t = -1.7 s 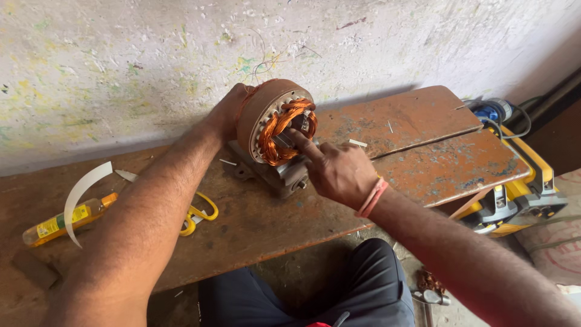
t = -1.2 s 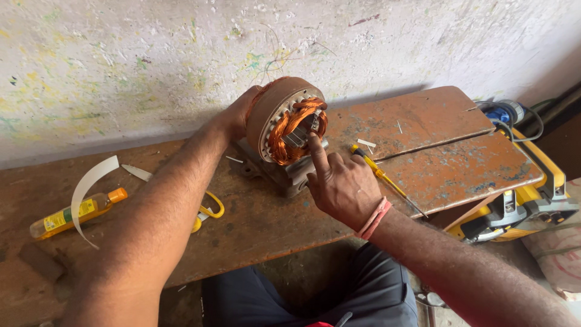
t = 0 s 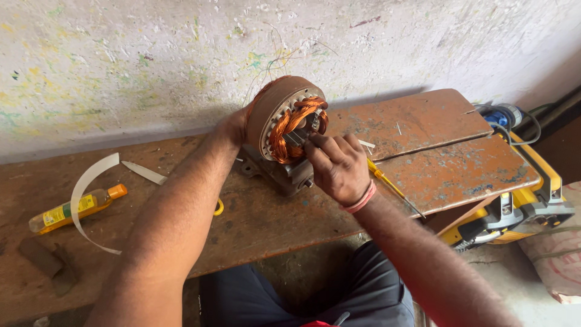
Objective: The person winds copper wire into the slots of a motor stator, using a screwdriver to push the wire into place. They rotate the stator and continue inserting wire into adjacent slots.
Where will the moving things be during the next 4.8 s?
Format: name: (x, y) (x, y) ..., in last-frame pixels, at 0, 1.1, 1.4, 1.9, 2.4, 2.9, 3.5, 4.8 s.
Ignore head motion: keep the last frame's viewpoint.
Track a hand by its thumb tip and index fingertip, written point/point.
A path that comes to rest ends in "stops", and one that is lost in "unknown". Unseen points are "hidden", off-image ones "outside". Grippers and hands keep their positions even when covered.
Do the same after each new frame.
left hand: (289, 112)/(306, 90) (301, 128)/(322, 108) (305, 129)/(320, 109) (298, 129)/(318, 101) (309, 130)/(320, 104) (297, 98)/(314, 93) (304, 111)/(319, 97) (302, 100)/(320, 92)
right hand: (318, 154)/(307, 142) (320, 153)/(312, 141) (318, 152)/(311, 139) (328, 144)/(314, 142) (320, 151)/(311, 143) (327, 150)/(314, 139) (322, 145)/(316, 140) (328, 149)/(311, 139)

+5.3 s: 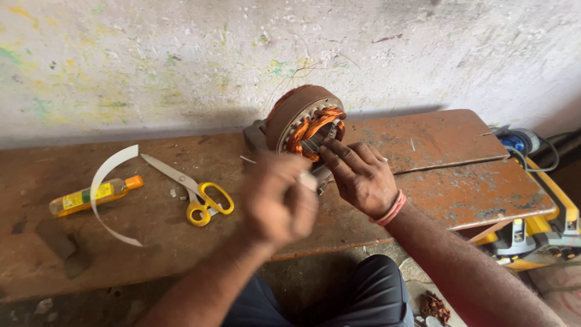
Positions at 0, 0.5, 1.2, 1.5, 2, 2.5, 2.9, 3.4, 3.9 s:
left hand: (292, 164)/(287, 144) (329, 185)/(321, 123) (343, 218)/(347, 173) (331, 207)/(332, 169) (359, 120)/(330, 50) (358, 121)/(330, 56) (358, 121)/(331, 56) (266, 91)/(260, 72) (289, 105)/(298, 99)
right hand: (337, 167)/(323, 147) (330, 181)/(321, 152) (328, 194)/(349, 157) (329, 190)/(349, 150) (300, 104)/(330, 50) (296, 111)/(324, 57) unknown

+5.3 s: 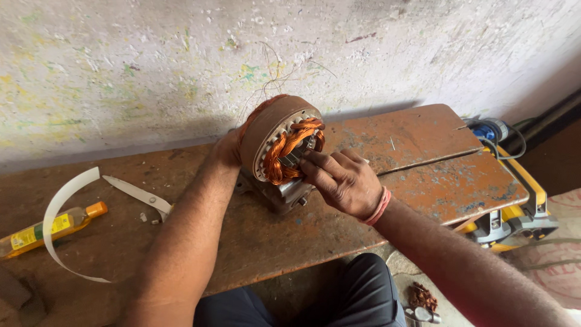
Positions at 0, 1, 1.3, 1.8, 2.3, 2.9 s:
left hand: (284, 128)/(301, 109) (288, 134)/(306, 108) (286, 125)/(303, 103) (283, 114)/(302, 99) (291, 110)/(309, 103) (287, 110)/(307, 100)
right hand: (313, 177)/(302, 162) (324, 176)/(306, 159) (324, 164)/(309, 157) (324, 166)/(311, 159) (328, 162)/(313, 158) (320, 164)/(306, 161)

